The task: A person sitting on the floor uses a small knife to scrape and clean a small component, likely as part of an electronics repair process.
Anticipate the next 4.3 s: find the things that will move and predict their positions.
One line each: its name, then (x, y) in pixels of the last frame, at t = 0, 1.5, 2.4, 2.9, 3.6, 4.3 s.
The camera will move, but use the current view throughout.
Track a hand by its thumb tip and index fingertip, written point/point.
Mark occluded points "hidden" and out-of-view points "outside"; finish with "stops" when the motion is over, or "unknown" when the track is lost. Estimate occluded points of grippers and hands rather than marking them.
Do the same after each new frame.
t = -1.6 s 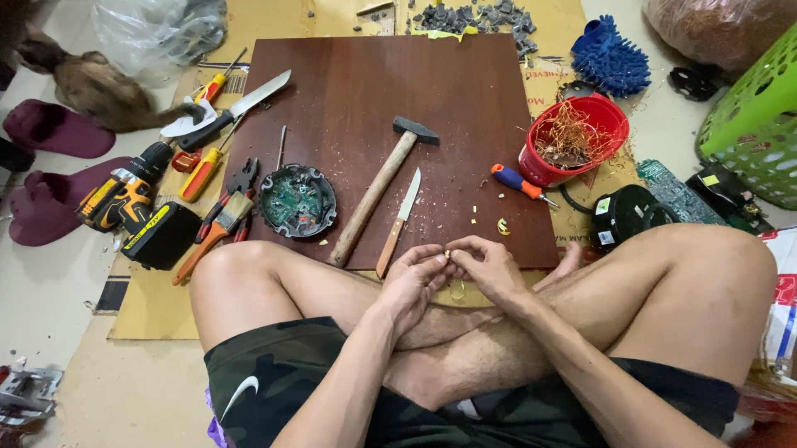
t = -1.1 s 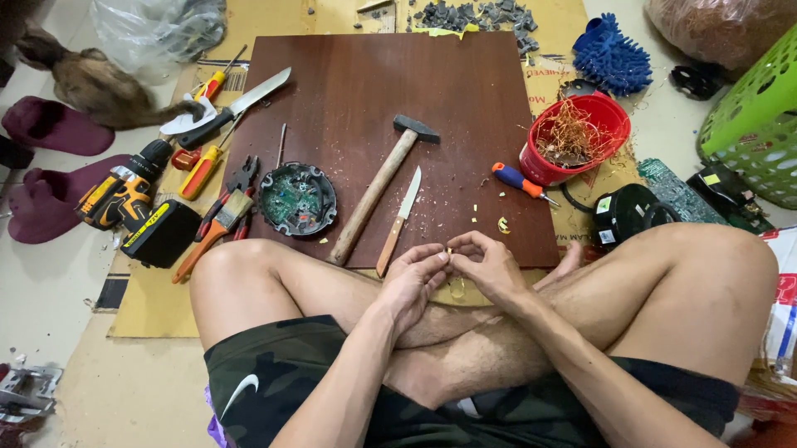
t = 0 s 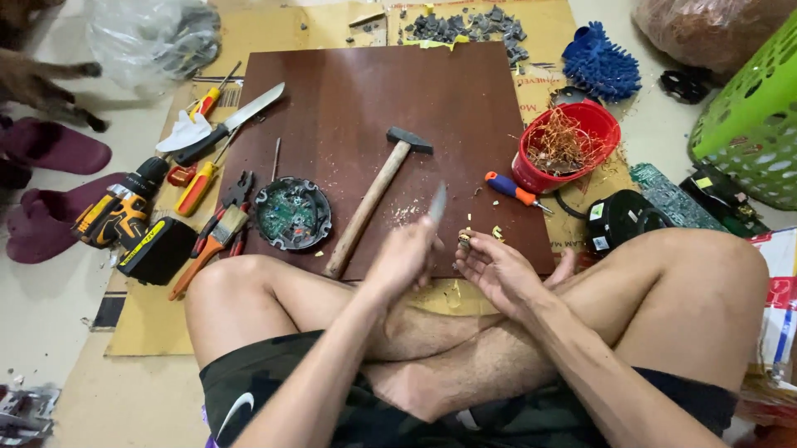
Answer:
small wooden-handled knife: (426, 234) (419, 307) (412, 309) stops
small coil component: (464, 240) (451, 255) (453, 254) (448, 259) (440, 272) (439, 269)
left hand: (430, 219)/(440, 251) (440, 274)/(435, 301) (431, 269)/(430, 294) (430, 268)/(425, 265) (435, 274)/(431, 277) (435, 279)/(429, 276)
right hand: (472, 242)/(466, 230) (458, 254)/(451, 241) (457, 257)/(456, 245) (453, 259)/(450, 249) (444, 274)/(438, 263) (442, 274)/(439, 262)

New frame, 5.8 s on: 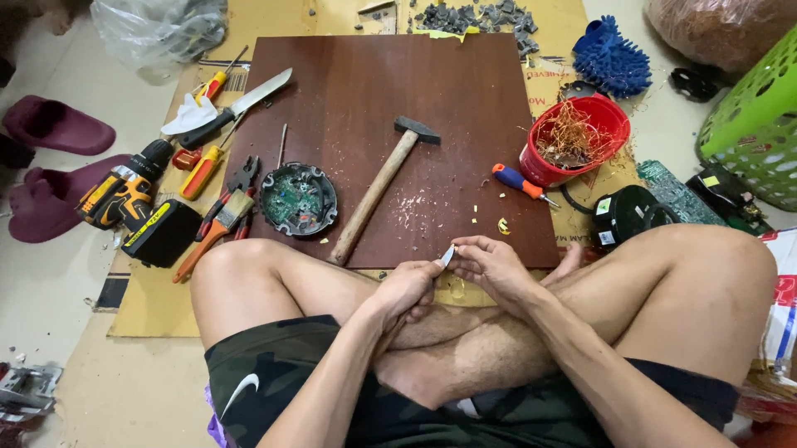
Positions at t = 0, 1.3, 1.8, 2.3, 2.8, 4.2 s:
small wooden-handled knife: (413, 299) (409, 305) (407, 310) stops
left hand: (439, 263)/(438, 283) (430, 267)/(435, 248) (420, 248)/(437, 263) (434, 255)/(435, 274) (435, 255)/(432, 271) (436, 255)/(438, 281)

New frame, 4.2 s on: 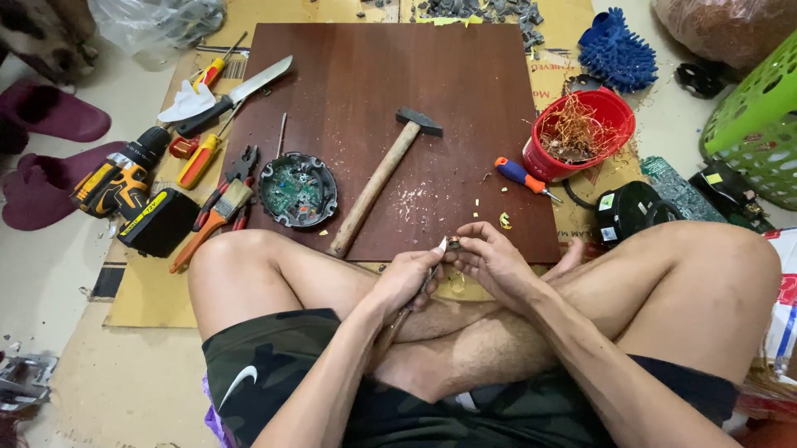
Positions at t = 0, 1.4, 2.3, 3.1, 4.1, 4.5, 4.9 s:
left hand: (437, 250)/(439, 276) (442, 253)/(437, 279) (440, 253)/(435, 278) (425, 238)/(429, 263) stops
right hand: (461, 239)/(459, 228) (457, 245)/(454, 233) (456, 244)/(453, 232) (452, 251)/(455, 250) stops

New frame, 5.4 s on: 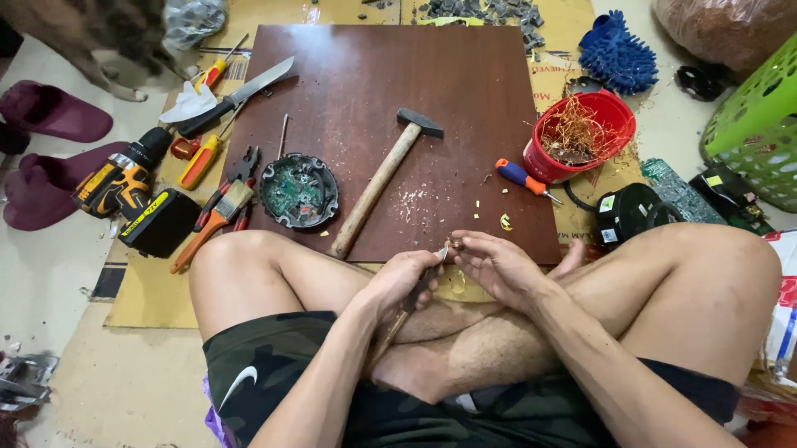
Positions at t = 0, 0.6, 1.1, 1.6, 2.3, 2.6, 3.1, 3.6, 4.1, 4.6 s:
small coil component: (452, 245) (449, 249) (446, 253) (442, 261) (450, 246) (449, 248) (440, 258) (443, 255) (451, 248) (452, 245)
left hand: (436, 256)/(439, 267) (440, 258)/(440, 267) (441, 262)/(441, 271) (422, 243)/(429, 257) (439, 256)/(438, 265) (439, 250)/(438, 267) (444, 257)/(440, 263) (438, 262)/(439, 266) (448, 246)/(442, 262) (434, 247)/(439, 265)
right hand: (463, 240)/(454, 232) (458, 246)/(449, 235) (452, 252)/(450, 241) (448, 260)/(443, 247) (458, 250)/(449, 235) (457, 249)/(451, 236) (444, 263)/(444, 249) (447, 262)/(449, 251) (460, 247)/(452, 236) (463, 247)/(451, 232)

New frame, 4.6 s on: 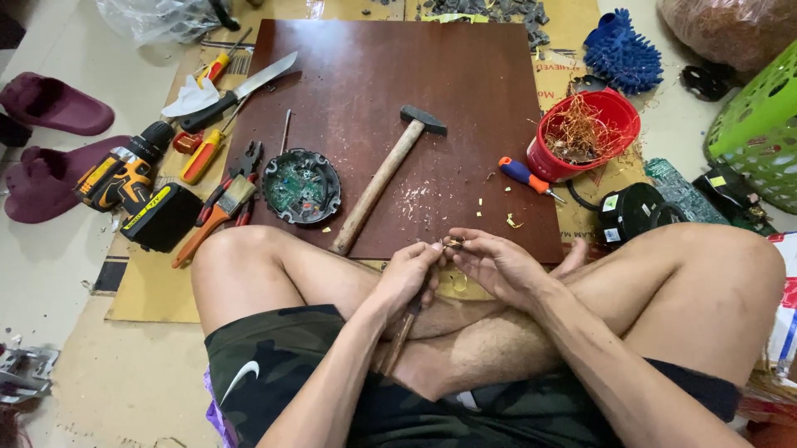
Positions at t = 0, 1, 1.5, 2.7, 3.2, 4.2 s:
left hand: (435, 245)/(440, 262) (442, 248)/(443, 262) (447, 258)/(448, 267) (442, 254)/(444, 264) (442, 255)/(444, 266) (457, 258)/(449, 266)

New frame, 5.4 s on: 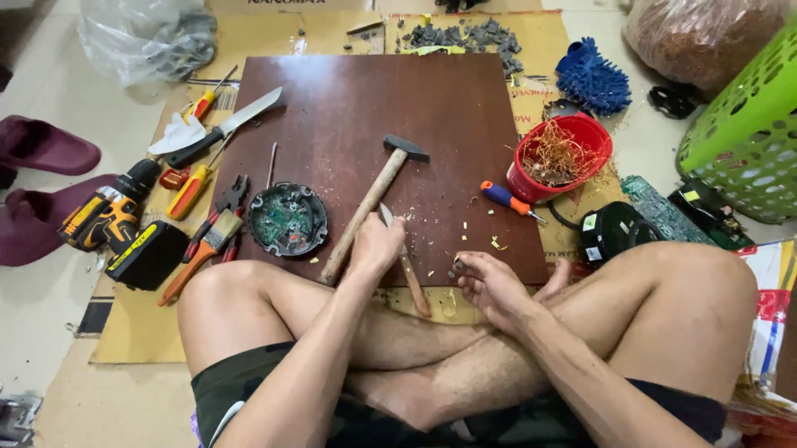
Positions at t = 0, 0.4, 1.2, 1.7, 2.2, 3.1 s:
small coil component: (458, 266) (453, 271) (456, 273) (458, 272) (467, 263) (483, 248)
red and black pliers: (228, 210) (234, 206) (232, 216) (220, 222) (164, 233) (431, 271)
left hand: (403, 223)/(385, 225) (235, 227)/(219, 227) (239, 221)/(215, 215) (226, 223)/(210, 227) (181, 248)/(173, 245) (432, 282)/(416, 271)
right hand: (461, 258)/(459, 255) (453, 262)/(454, 259) (457, 261)/(459, 259) (460, 262)/(462, 263) (474, 259)/(469, 261) (486, 250)/(494, 243)

